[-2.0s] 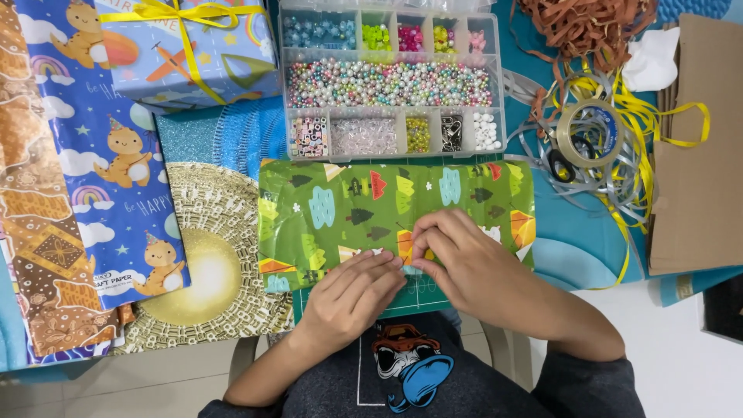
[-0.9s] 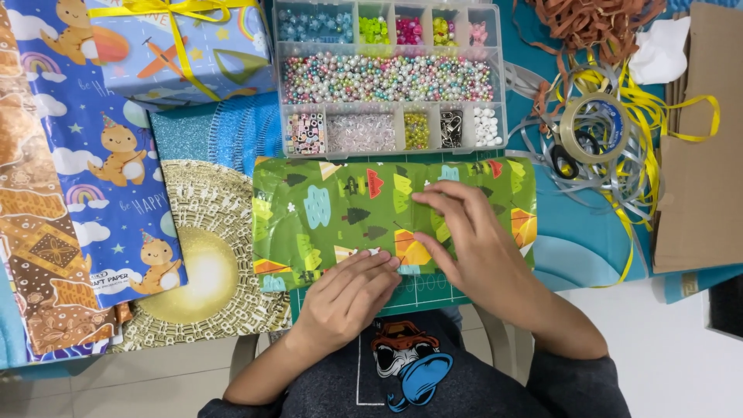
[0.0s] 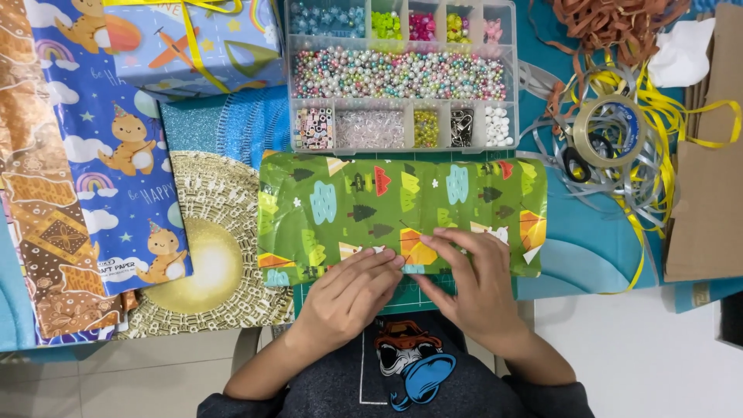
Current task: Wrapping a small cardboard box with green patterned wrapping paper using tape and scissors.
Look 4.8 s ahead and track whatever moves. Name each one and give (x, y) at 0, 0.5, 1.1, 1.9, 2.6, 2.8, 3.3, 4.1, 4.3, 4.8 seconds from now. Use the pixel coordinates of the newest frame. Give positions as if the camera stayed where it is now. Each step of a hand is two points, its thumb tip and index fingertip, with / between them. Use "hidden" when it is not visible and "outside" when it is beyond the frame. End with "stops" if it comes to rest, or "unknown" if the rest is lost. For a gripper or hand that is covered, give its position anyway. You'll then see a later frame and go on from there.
box in green patterned wrapping paper: (399, 219) (400, 217) (394, 218) (368, 226) (362, 225) (360, 224) (366, 225) (368, 229) stops
left hand: (403, 277)/(398, 269) (396, 288)/(384, 272) (271, 233)/(220, 200) (477, 308)/(493, 218) (458, 287)/(468, 220) (461, 286)/(467, 219) (461, 281)/(450, 232) (460, 285)/(452, 236) (465, 292)/(461, 225) (465, 292)/(460, 225)
right hand: (416, 271)/(426, 237) (439, 281)/(463, 239) (510, 241)/(551, 204) (486, 237)/(526, 196) (473, 227)/(491, 203) (463, 226)/(482, 208) (485, 201)/(504, 175) (460, 173)/(457, 165) (457, 176)/(460, 161) (489, 169)/(490, 163)

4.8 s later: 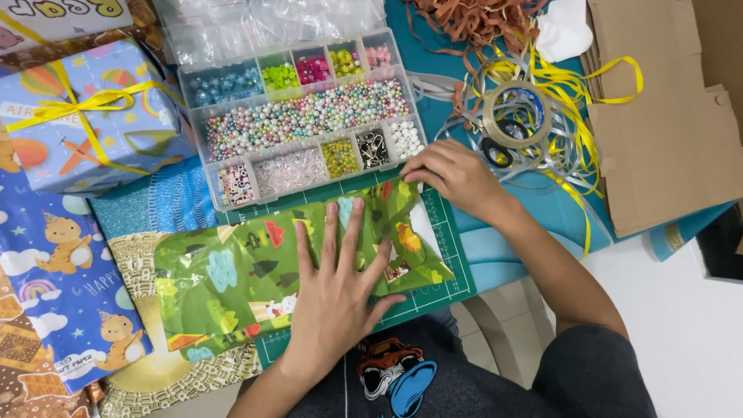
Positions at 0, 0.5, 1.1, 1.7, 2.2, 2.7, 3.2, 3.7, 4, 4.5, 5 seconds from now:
left hand: (410, 300)/(387, 240) (400, 291)/(385, 244) (374, 288)/(387, 267) (395, 293)/(389, 258) (402, 295)/(385, 258) (403, 292)/(382, 264) (403, 292)/(383, 269) (399, 294)/(383, 265) (417, 303)/(383, 260) (394, 296)/(390, 262) (398, 287)/(388, 267)
right hand: (405, 180)/(405, 174) (405, 306)/(401, 266) (431, 275)/(420, 269) (403, 295)/(397, 260) (399, 246)/(383, 231) (409, 191)/(411, 166) (399, 192)/(400, 187) (381, 199)/(381, 193) (435, 176)/(434, 174) (403, 284)/(392, 276) (401, 286)/(396, 266)

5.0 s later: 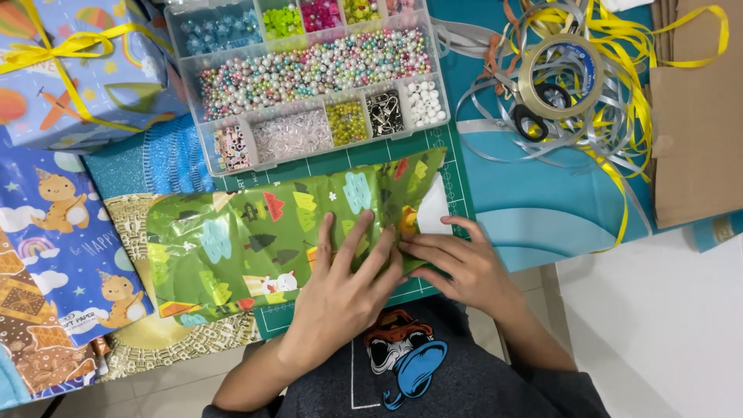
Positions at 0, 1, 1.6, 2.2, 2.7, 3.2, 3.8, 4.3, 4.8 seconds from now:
left hand: (405, 272)/(395, 250) (402, 261)/(377, 214) (403, 262)/(392, 239) (403, 262)/(389, 241) (403, 266)/(390, 241) (400, 265)/(390, 241) (394, 261)/(386, 239) (393, 270)/(394, 227) (399, 265)/(387, 215)
right hand: (409, 269)/(404, 247) (397, 243)/(403, 232) (408, 257)/(408, 241) (404, 226)/(396, 225) (405, 197)/(423, 181) (407, 264)/(414, 249) (396, 223)/(404, 224) (404, 220)/(411, 230) (401, 236)/(413, 209)

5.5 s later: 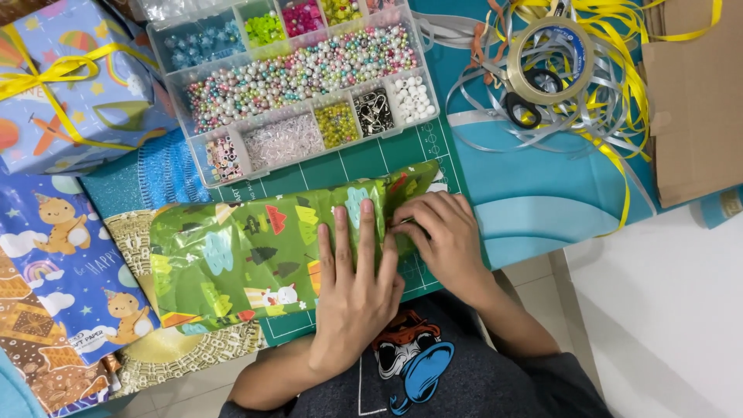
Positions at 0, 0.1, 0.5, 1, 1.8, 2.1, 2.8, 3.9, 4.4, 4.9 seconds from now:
left hand: (392, 264)/(390, 228) (388, 263)/(385, 215) (386, 259)/(383, 210) (378, 259)/(382, 210) (386, 255)/(385, 209) (386, 256)/(385, 212) (390, 256)/(386, 209) (394, 256)/(385, 207) (388, 256)/(384, 210) (386, 259)/(386, 208)
right hand: (399, 218)/(397, 220) (401, 216)/(393, 216) (388, 227)/(407, 197) (395, 226)/(412, 201) (397, 231)/(415, 184) (395, 213)/(404, 201) (383, 291)/(379, 227) (407, 262)/(405, 204) (439, 195)/(428, 164) (416, 188)/(427, 169)

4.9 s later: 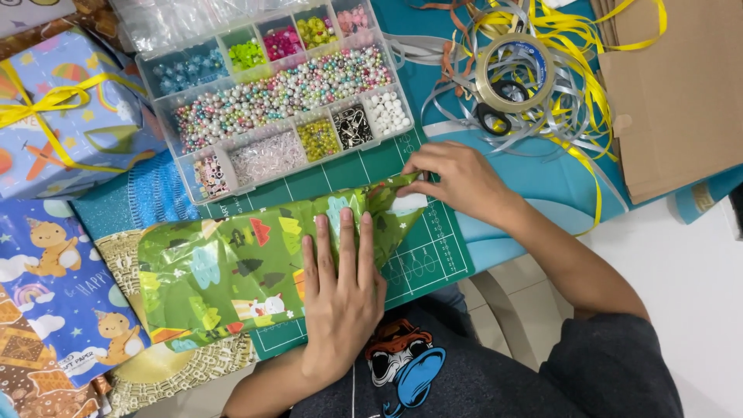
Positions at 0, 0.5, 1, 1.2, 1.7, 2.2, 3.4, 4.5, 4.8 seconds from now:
box in green patterned wrapping paper: (282, 262) (282, 262) (283, 262) (285, 263) (283, 264) (282, 264) (257, 261) stops
left hand: (371, 266)/(368, 216) (372, 266)/(367, 217) (376, 266)/(377, 217) (377, 268)/(377, 216) (375, 253)/(367, 201) (376, 252)/(369, 201) (365, 301)/(364, 261) (364, 301)/(359, 287) (362, 297)/(357, 287)
right hand: (398, 198)/(407, 179) (395, 193)/(407, 182) (388, 210)/(372, 168) (376, 199)/(364, 183) (390, 198)/(387, 188) (393, 212)/(405, 219) (381, 285)/(380, 284) (385, 289)/(378, 265) (389, 276)/(385, 249)

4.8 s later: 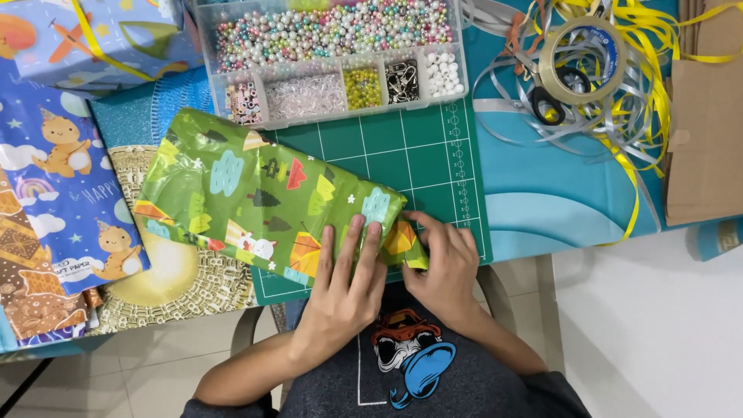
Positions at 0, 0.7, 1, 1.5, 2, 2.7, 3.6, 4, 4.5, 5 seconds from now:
left hand: (381, 260)/(377, 249) (381, 255)/(378, 253) (388, 257)/(378, 256) (382, 252)/(383, 243) (382, 251)/(385, 233) (383, 242)/(390, 223) (374, 252)/(383, 222) (392, 259)/(383, 227) (378, 257)/(368, 240) (369, 249)/(368, 243)
right hand: (407, 247)/(409, 217) (416, 252)/(403, 227) (397, 288)/(400, 229) (414, 274)/(401, 238) (407, 285)/(407, 242) (421, 265)/(426, 251) (406, 266)/(407, 259) (393, 264)/(393, 253) (374, 239)/(374, 227) (368, 224)/(367, 221)

